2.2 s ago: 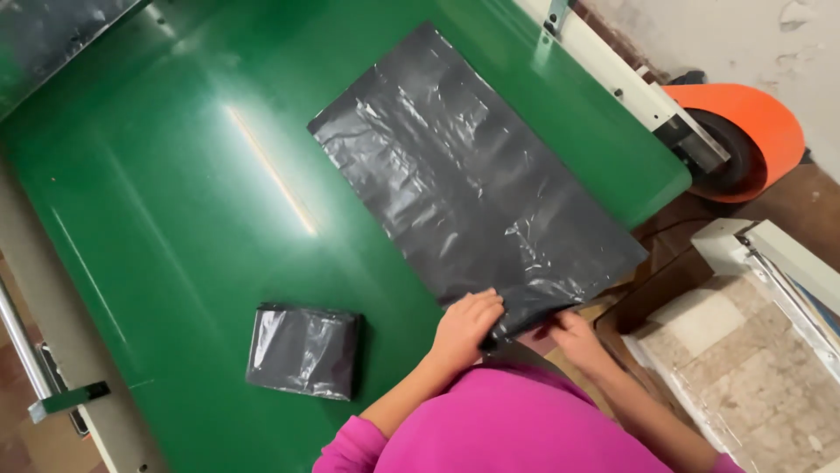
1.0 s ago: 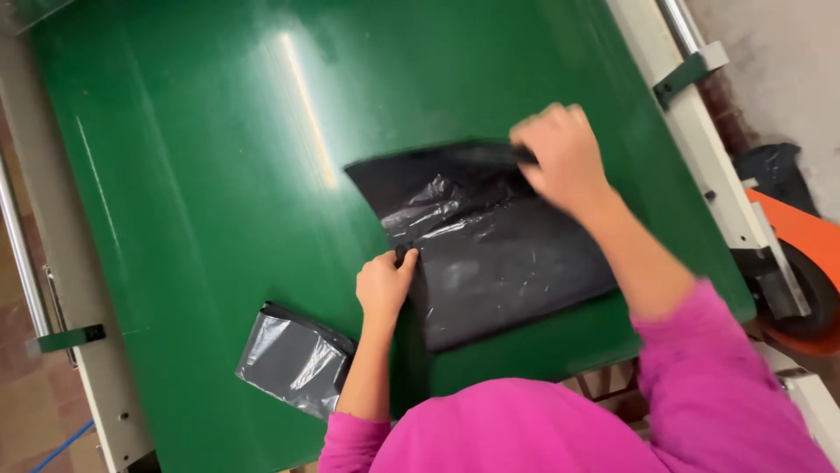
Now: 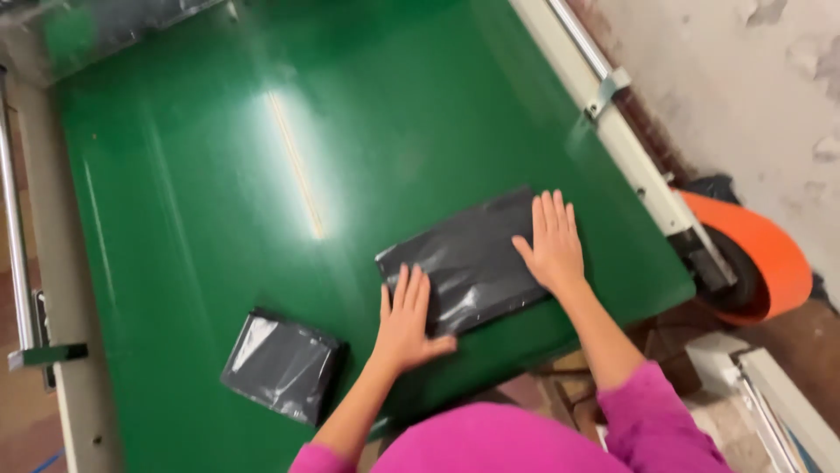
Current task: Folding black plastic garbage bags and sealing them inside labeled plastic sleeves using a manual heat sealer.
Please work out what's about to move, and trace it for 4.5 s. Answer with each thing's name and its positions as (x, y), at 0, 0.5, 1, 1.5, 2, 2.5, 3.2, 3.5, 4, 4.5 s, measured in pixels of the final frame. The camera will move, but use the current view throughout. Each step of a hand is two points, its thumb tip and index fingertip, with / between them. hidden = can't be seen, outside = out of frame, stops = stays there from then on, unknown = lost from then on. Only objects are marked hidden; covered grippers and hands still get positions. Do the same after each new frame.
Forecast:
black garbage bag bundle: (470, 260) (509, 275) (521, 286) (463, 285) (463, 295) (462, 305) (531, 368) (512, 345) (491, 374) (443, 378)
yellow labeled plastic sleeve: hidden hidden hidden outside outside outside (361, 319) (366, 316) (377, 306) (378, 292)
left hand: (454, 332)/(423, 270) (465, 257)/(472, 282) (487, 248)/(473, 241) outside outside outside (432, 312)/(424, 312) (437, 317)/(429, 316) (448, 318)/(441, 313) (417, 347)/(405, 339)
right hand: (504, 250)/(522, 207) (522, 335)/(521, 332) (554, 270)/(578, 239) (464, 280)/(480, 257) unknown

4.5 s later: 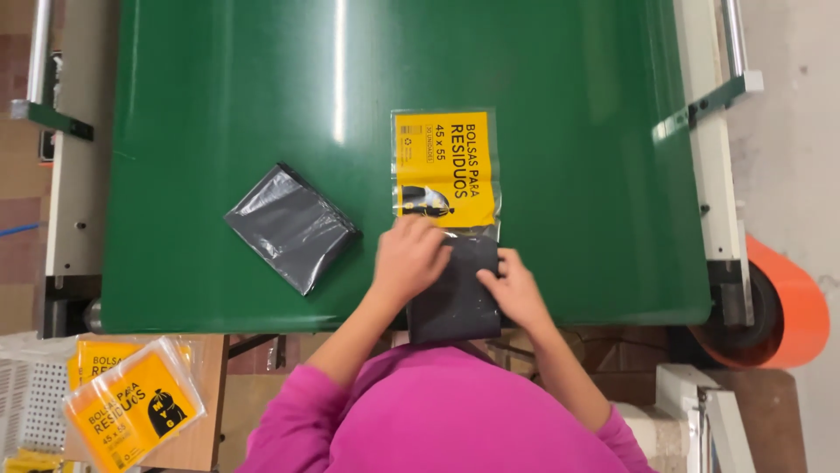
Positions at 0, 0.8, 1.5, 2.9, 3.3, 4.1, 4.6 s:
black garbage bag bundle: (454, 289) (462, 314) hidden hidden hidden hidden hidden
black garbage bag bundle: (291, 227) (291, 227) (302, 238) (393, 286) (403, 285) (334, 282) (364, 321)
yellow labeled plastic sleeve: (445, 173) (460, 240) (499, 191) stops
yellow labeled plastic sleeve: (134, 405) (134, 405) (134, 405) (134, 239) (285, 186) (294, 178) (335, 254)
left hand: (449, 248)/(443, 235) (406, 290)/(402, 287) (280, 206)/(267, 194) (197, 258)/(200, 258) (317, 222)/(313, 223) (273, 247)/(260, 243) (304, 309)/(298, 308)
right hand: (478, 275)/(490, 252) (518, 289)/(518, 295) (350, 234)/(350, 183) (400, 283)/(403, 263) (412, 287)/(416, 269) (367, 226)/(373, 229) (395, 293)/(400, 301)

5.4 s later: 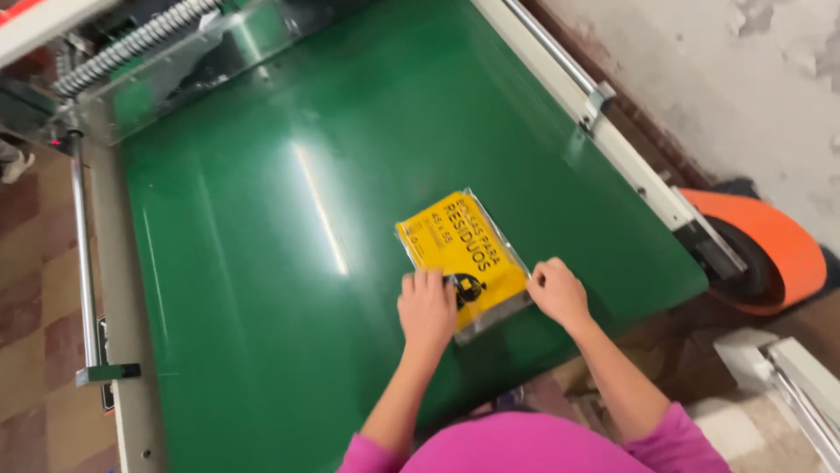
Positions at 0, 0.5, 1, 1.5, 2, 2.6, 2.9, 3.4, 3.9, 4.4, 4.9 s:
yellow labeled plastic sleeve: (499, 256) (498, 295) (511, 325) outside outside outside outside outside outside stops
yellow labeled plastic sleeve: (459, 260) (466, 255) (511, 323) outside outside outside outside outside outside outside outside
white heat sealer with black handle: (803, 381) (803, 381) (803, 381) (803, 381) (803, 381) (803, 381) (803, 381) (803, 381) outside outside outside
left hand: (451, 287)/(441, 276) (508, 274)/(478, 230) (518, 335)/(505, 271) outside (810, 472)/(788, 463) (822, 419)/(791, 406) (826, 412)/(799, 401) outside outside outside outside/(808, 464)
right hand: (531, 282)/(538, 287) (531, 282)/(542, 274) (525, 333)/(521, 311) outside outside outside outside outside outside outside outside

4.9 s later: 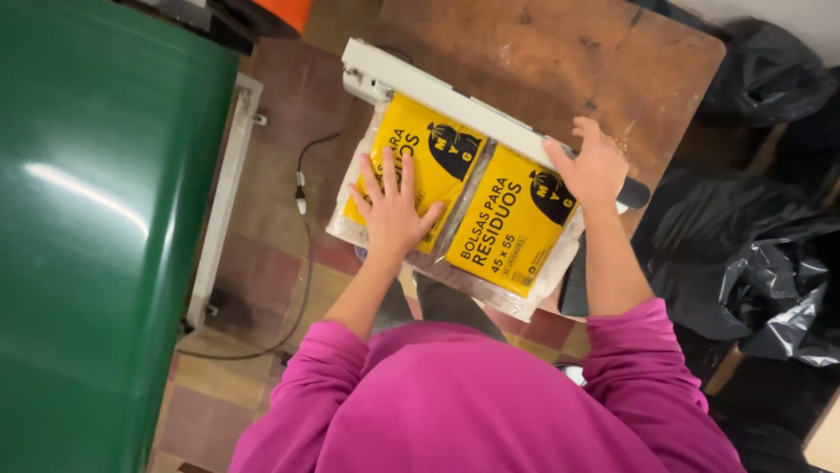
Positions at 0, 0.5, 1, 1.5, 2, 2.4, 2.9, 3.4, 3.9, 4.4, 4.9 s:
yellow labeled plastic sleeve: (512, 221) (512, 221) (512, 214) (513, 214) (518, 211) (520, 213) (517, 214) (510, 218) (510, 218) (500, 225) (343, 352)
yellow labeled plastic sleeve: (413, 171) (413, 167) (409, 168) (409, 168) (409, 168) (409, 168) (409, 168) (414, 167) (420, 168) (419, 204) (210, 383)
white heat sealer with black handle: (492, 124) (488, 121) (483, 119) (491, 121) (482, 114) (484, 116) (480, 114) (487, 119) (529, 121) stops
left hand: (441, 204)/(405, 155) (439, 219)/(406, 178) (546, 243)/(538, 188) (527, 262)/(517, 201) (506, 271)/(495, 216) (493, 275)/(483, 226) (477, 260)/(470, 229) (419, 179)/(369, 141) (420, 175)/(373, 143) (403, 209)/(380, 200) (223, 432)/(201, 425)
right hand: (548, 144)/(577, 122) (549, 143)/(578, 119) (547, 140)/(574, 119) (547, 137)/(573, 119) (546, 136)/(568, 122) (547, 137)/(568, 125) (548, 137)/(569, 125) (544, 138)/(568, 128) (591, 200)/(582, 201) (516, 219)/(518, 209) (375, 337)/(364, 328)

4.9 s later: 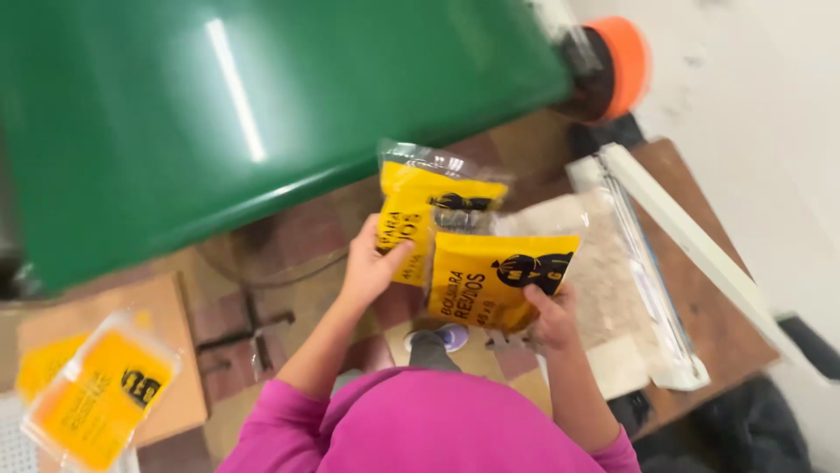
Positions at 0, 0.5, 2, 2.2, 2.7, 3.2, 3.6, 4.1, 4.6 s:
yellow labeled plastic sleeve: (499, 279) (139, 376) outside stops
yellow labeled plastic sleeve: (430, 210) (95, 373) outside outside outside outside outside outside hidden
black garbage bag bundle: hidden hidden outside outside (137, 99) (133, 66) (174, 79) (148, 69) (132, 79)
left hand: (407, 244)/(401, 226) (123, 437)/(141, 410) (137, 389)/(125, 386) (223, 318)/(190, 304) (159, 249)/(125, 214) (36, 106)/(31, 100) (64, 80)/(69, 94) (70, 85)/(68, 101) (82, 71)/(68, 56)
right hand: (527, 289)/(526, 277) (161, 366)/(154, 350) (255, 358)/(257, 354) (299, 309)/(300, 304) (243, 222)/(219, 177) (195, 71)/(196, 64) outside outside (106, 92)/(99, 44)

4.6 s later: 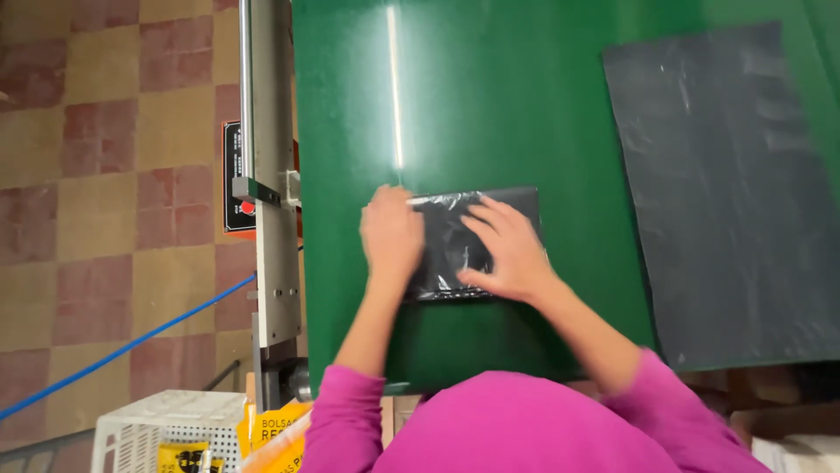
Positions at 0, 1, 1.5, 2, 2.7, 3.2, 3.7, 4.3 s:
black garbage bag bundle: (466, 244) (491, 275) stops
black garbage bag bundle: (728, 197) (728, 197) (728, 197) (721, 204) (659, 204) (699, 237) (714, 228) (691, 242)
left hand: (413, 217)/(404, 198) (447, 265)/(451, 276) (647, 362)/(656, 292) (694, 341)/(710, 328) (623, 209)/(618, 216) (619, 204)/(606, 204) (726, 226)/(720, 190) (669, 309)/(660, 273)
right hand: (461, 277)/(465, 223) (512, 323)/(503, 302) (723, 378)/(734, 311) (826, 359)/(829, 322) (730, 107)/(738, 65) outside (757, 244)/(769, 193) (756, 252)/(788, 211)

